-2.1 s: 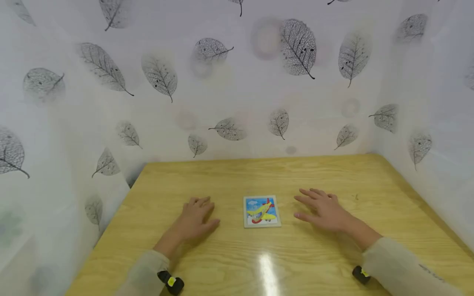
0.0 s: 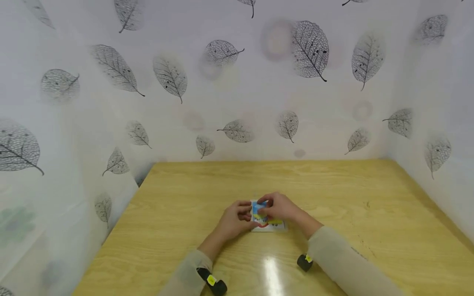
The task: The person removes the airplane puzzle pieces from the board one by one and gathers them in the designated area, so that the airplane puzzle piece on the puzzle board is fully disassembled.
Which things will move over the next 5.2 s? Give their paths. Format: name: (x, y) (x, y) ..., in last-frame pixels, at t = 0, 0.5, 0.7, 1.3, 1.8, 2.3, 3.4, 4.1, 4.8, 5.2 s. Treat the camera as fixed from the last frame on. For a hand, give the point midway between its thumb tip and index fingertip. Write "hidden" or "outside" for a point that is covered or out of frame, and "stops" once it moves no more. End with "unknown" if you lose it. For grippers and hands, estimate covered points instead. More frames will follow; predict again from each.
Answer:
blue cloud corner puzzle piece: (257, 206) (257, 206) (257, 206) (255, 206) (254, 206) (256, 205) (267, 202) (287, 198) (288, 201) (290, 202)
right hand: (258, 208) (256, 209) (256, 208) (255, 211) (252, 208) (254, 207) (269, 200) (286, 197) stops

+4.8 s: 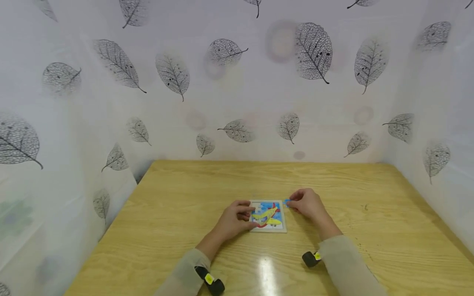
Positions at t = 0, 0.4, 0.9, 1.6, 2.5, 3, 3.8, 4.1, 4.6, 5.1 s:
blue sky edge puzzle piece: (266, 206) (266, 206) (266, 206) (267, 205) (264, 205) (269, 199) (292, 199) (300, 199) (303, 201) (303, 202)
right hand: (289, 203) (288, 199) (267, 202) (258, 207) (265, 202) (269, 200) (294, 197) (302, 197) stops

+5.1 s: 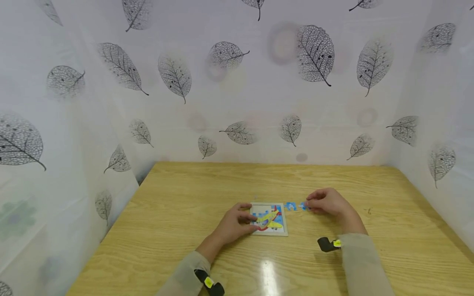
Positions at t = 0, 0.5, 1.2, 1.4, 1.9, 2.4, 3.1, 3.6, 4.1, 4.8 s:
airplane tail corner puzzle piece: (278, 210) (278, 210) (279, 208) (279, 208) (280, 207) (280, 206) (293, 203) (309, 202) (324, 204) (324, 205)
right hand: (305, 203) (293, 203) (273, 213) (272, 214) (273, 213) (280, 204) (295, 201) (311, 199) (324, 203) (325, 203)

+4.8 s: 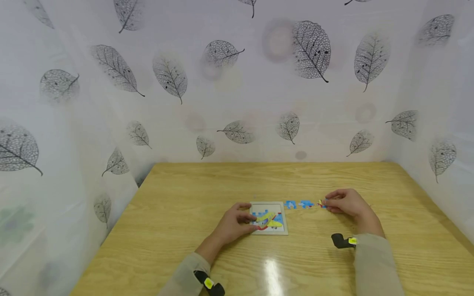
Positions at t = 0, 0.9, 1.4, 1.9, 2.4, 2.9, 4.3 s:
right hand: (324, 201) (308, 194) (302, 196) (292, 199) (278, 204) (263, 208) (261, 214)

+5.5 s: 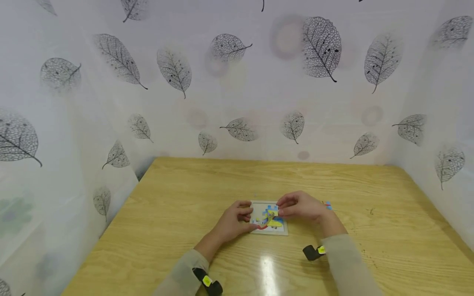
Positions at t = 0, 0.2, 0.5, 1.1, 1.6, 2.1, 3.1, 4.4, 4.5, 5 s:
blue and yellow wingtip puzzle piece: (273, 210) (279, 210) (287, 208) (292, 214) stops
right hand: (278, 211) (284, 210) (292, 209) (296, 214) (295, 215) (293, 211) (273, 215) (268, 210) (269, 210) (275, 214)

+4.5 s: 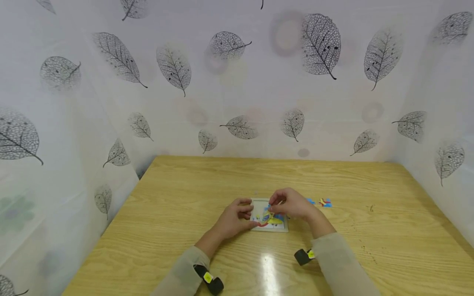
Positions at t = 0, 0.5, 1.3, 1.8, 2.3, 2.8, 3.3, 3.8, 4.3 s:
yellow airplane fuselage puzzle piece: (270, 212) (273, 212) (288, 209) (301, 207) (311, 213) stops
right hand: (269, 208) (275, 211) (293, 208) (306, 206) (314, 212) (314, 213) (315, 214) (308, 208) (296, 207)

